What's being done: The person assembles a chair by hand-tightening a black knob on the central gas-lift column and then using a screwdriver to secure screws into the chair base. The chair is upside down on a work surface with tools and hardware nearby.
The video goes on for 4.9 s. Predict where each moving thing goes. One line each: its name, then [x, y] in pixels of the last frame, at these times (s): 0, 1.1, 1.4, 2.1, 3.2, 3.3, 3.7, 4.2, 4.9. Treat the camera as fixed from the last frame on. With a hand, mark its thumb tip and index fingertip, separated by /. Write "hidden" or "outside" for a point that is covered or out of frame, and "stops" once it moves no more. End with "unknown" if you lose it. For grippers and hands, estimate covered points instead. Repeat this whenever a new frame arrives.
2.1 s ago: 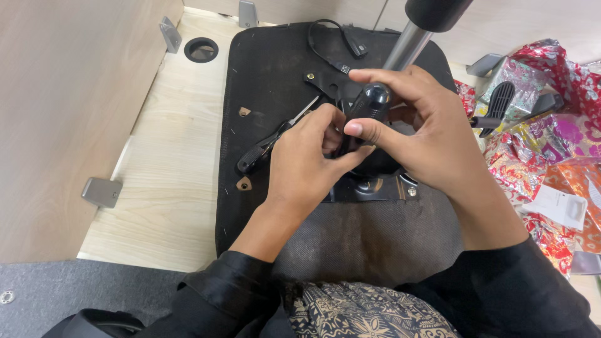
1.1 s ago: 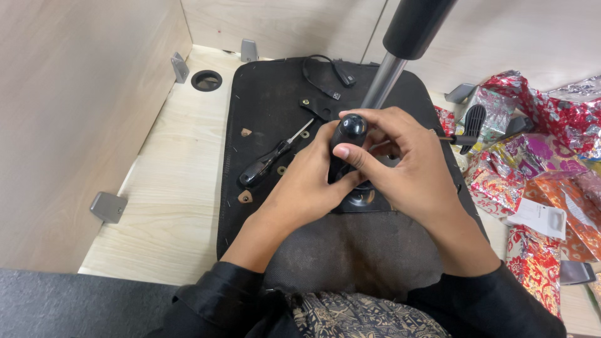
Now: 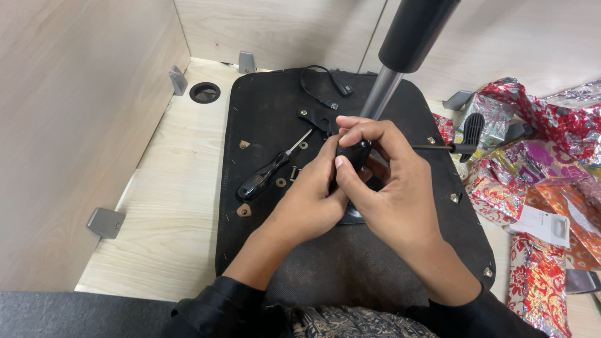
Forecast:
large screwdriver with glossy black handle: [351, 158] [362, 158] [356, 159] [349, 153] [347, 166] [346, 164] [363, 162] [347, 165] [356, 173]
left hand: [353, 177]/[356, 143] [356, 193]/[347, 152] [361, 189]/[351, 154] [360, 189]/[332, 171] [370, 183]/[351, 164] [369, 185]/[365, 164] [359, 192]/[355, 157] [372, 187]/[341, 179] [357, 201]/[345, 171]
right hand: [340, 161]/[347, 142] [343, 159]/[349, 127] [330, 173]/[346, 135] [342, 165]/[344, 127] [325, 183]/[337, 148] [329, 177]/[333, 135] [350, 172]/[349, 124] [324, 186]/[348, 141] [336, 180]/[343, 153]

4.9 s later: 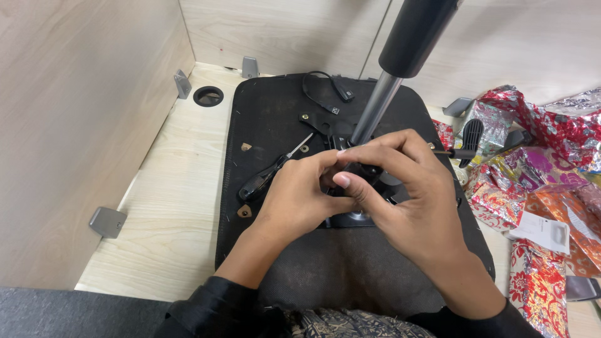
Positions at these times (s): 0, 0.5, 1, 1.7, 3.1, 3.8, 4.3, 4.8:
large screwdriver with glossy black handle: [359, 175] [357, 191] [355, 174] [385, 187] [352, 179] [361, 181] [363, 173] [365, 170]
left hand: [359, 203]/[347, 173] [369, 217]/[371, 176] [365, 200]/[351, 179] [368, 218]/[366, 188] [375, 200]/[366, 141] [368, 208]/[367, 165] [367, 199]/[367, 159] [372, 193]/[374, 165]
right hand: [338, 181]/[346, 154] [377, 202]/[346, 172] [339, 184]/[344, 157] [362, 170]/[364, 147] [350, 184]/[348, 124] [370, 188]/[354, 158] [347, 183]/[369, 145] [355, 183]/[372, 145]

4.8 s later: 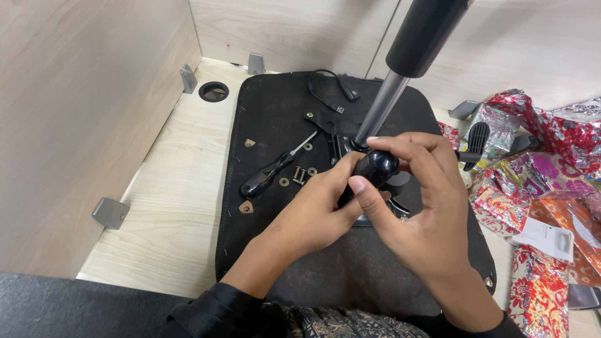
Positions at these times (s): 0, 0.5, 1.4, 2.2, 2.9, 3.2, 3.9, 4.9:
large screwdriver with glossy black handle: [371, 172] [364, 182] [350, 189] [364, 180] [361, 174] [363, 180] [352, 172] [369, 176]
left hand: [376, 195]/[379, 166] [361, 209]/[366, 174] [367, 205]/[356, 174] [375, 200]/[350, 180] [362, 194]/[337, 179] [362, 204]/[364, 163] [364, 193]/[359, 150] [359, 202]/[366, 156]
right hand: [360, 184]/[378, 146] [367, 188]/[363, 154] [363, 173]/[359, 158] [356, 178]/[360, 159] [344, 188]/[354, 145] [364, 190]/[354, 149] [354, 177]/[351, 139] [370, 186]/[360, 136]

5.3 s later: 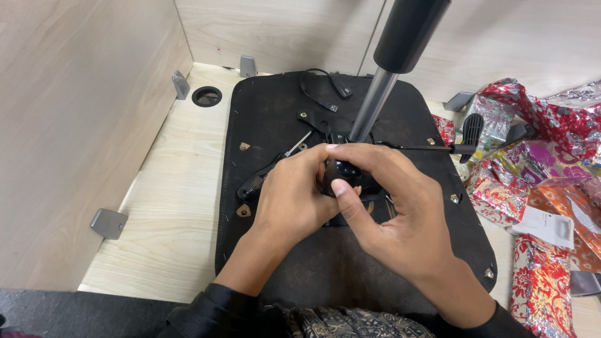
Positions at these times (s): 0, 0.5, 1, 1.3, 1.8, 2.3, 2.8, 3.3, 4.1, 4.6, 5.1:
large screwdriver with glossy black handle: [340, 176] [347, 178] [349, 179] [349, 180] [348, 179] [345, 179] [348, 175] [350, 180] [365, 178] stops
left hand: [347, 192]/[341, 165] [352, 207]/[345, 181] [353, 200]/[349, 171] [352, 200]/[347, 177] [355, 201]/[351, 175] [356, 197]/[349, 160] [369, 196]/[354, 162] [357, 206]/[360, 167] [360, 208]/[357, 179] [349, 205]/[347, 168] [356, 201]/[347, 171]
right hand: [336, 188]/[336, 150] [344, 184]/[340, 151] [344, 184]/[338, 152] [343, 187]/[337, 157] [335, 188]/[335, 157] [342, 188]/[335, 145] [332, 188]/[344, 149] [357, 183]/[340, 158] [338, 182]/[370, 148] [352, 185]/[358, 146] [341, 180]/[353, 147]

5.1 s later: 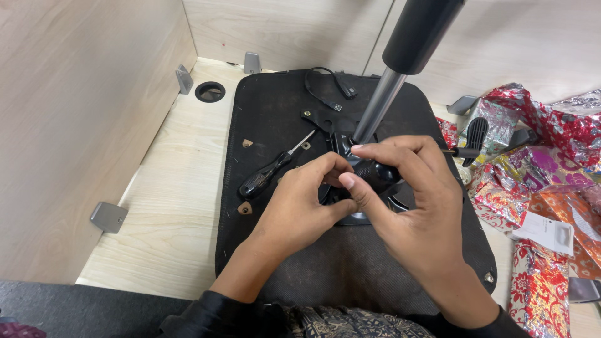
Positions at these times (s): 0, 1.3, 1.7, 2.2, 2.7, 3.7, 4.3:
left hand: [362, 202]/[353, 171] [358, 200]/[356, 168] [363, 201]/[363, 173] [355, 199]/[356, 164] [358, 212]/[366, 179] [353, 200]/[354, 169] [349, 206]/[360, 174]
right hand: [348, 180]/[362, 148] [350, 184]/[350, 149] [352, 181]/[350, 165] [357, 183]/[353, 148] [361, 190]/[349, 162] [351, 180]/[358, 129] [357, 181]/[353, 144]

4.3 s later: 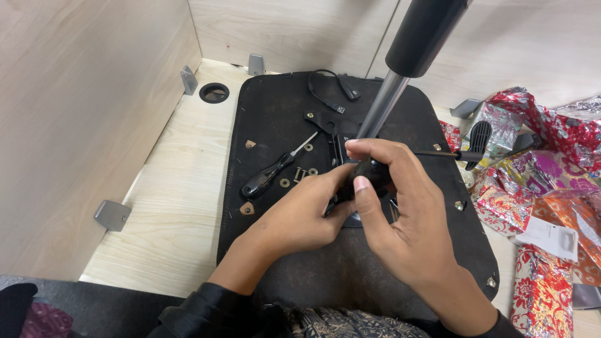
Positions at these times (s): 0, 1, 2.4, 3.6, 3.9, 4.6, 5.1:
large screwdriver with glossy black handle: [364, 178] [361, 189] [352, 199] [370, 198] [360, 190] [367, 198] [347, 169]
left hand: [352, 209]/[363, 177] [362, 210]/[363, 193] [378, 204]/[372, 201] [378, 210]/[370, 209] [364, 200]/[365, 210] [364, 210]/[362, 215] [356, 189]/[349, 205]
right hand: [360, 183]/[357, 147] [348, 194]/[346, 176] [393, 130]/[390, 193] [368, 156]/[398, 202] [352, 141]/[351, 187] [345, 157]/[371, 210] [337, 155]/[342, 149]

